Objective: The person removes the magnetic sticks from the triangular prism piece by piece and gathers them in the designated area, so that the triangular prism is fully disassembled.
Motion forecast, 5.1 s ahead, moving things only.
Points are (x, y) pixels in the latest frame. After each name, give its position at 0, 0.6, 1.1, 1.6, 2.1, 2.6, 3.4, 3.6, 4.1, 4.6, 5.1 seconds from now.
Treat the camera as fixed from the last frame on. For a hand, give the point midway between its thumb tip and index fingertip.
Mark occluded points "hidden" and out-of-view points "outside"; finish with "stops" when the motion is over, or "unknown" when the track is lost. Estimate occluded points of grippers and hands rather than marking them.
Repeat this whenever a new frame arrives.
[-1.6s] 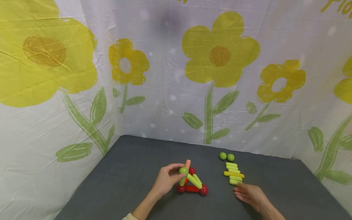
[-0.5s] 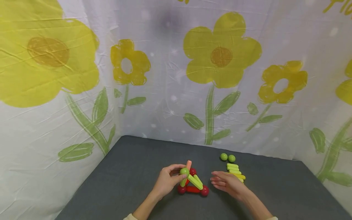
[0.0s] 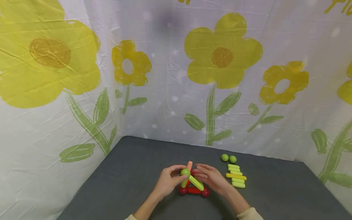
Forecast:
long pink magnetic stick: (189, 167) (190, 167) (190, 166) (190, 166) (189, 165) (193, 163) (209, 164) (214, 167) (226, 171) (235, 179) (235, 185)
right hand: (193, 164) (184, 166) (184, 165) (184, 164) (184, 164) (189, 159) (206, 157) (211, 160) (222, 164) (232, 170) (234, 178)

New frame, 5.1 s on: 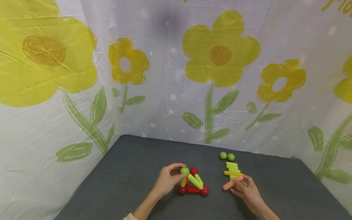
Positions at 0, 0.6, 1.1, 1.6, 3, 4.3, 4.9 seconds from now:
right hand: (232, 176) (238, 183) (240, 185) (242, 184) (220, 184) (189, 169) (188, 171)

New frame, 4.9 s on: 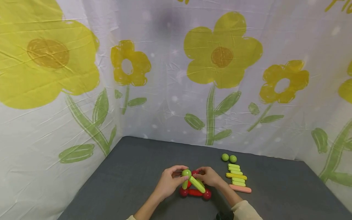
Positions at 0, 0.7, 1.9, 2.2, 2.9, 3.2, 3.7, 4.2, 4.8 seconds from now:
green magnetic ball: (186, 174) (187, 174) (187, 175) (187, 174) (189, 171) (190, 171) (189, 172) (190, 172) (196, 162)
right hand: (190, 173) (193, 166) (181, 174) (181, 173) (185, 169) (185, 168) (184, 170) (185, 171) (191, 162)

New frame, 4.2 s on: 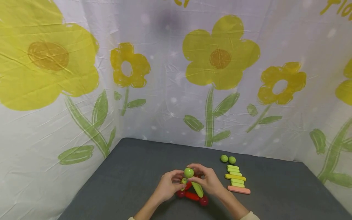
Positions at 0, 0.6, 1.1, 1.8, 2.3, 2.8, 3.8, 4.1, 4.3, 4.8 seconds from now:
green magnetic ball: (189, 173) (195, 163) (207, 160) (226, 159) (240, 159) (245, 161) (241, 162) stops
left hand: (182, 178) (183, 178) (182, 178) (183, 182) (184, 183) (184, 181) (184, 185) stops
right hand: (184, 172) (190, 163) (202, 159) (221, 156) (236, 155) (241, 157) (238, 160) (237, 159) (236, 159) (239, 159)

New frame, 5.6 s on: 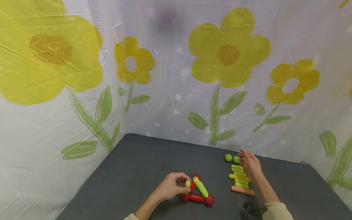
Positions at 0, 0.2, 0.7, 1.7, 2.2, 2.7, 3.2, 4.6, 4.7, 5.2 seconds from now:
long lime-green magnetic stick: (201, 187) (201, 187) (201, 187) (201, 187) (204, 180) (219, 176) (235, 185) (246, 198) stops
right hand: (236, 148) (228, 151) (205, 170) (195, 188) (197, 181) (211, 172) (231, 175) (246, 197) stops

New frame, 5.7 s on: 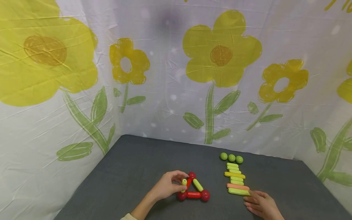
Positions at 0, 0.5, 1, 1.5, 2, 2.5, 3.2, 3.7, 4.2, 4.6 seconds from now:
short lime-green magnetic stick: (184, 185) (183, 185) (183, 185) (184, 185) (184, 185) (188, 182) (216, 178) (231, 181) (241, 187) (247, 194)
left hand: (183, 180) (183, 185) (182, 185) (181, 185) (181, 186) (181, 185) (183, 186) (182, 187) stops
right hand: (246, 191) (232, 180) (197, 176) (178, 182) (178, 181) (183, 178) (211, 171) (227, 175) (238, 181) (242, 188)

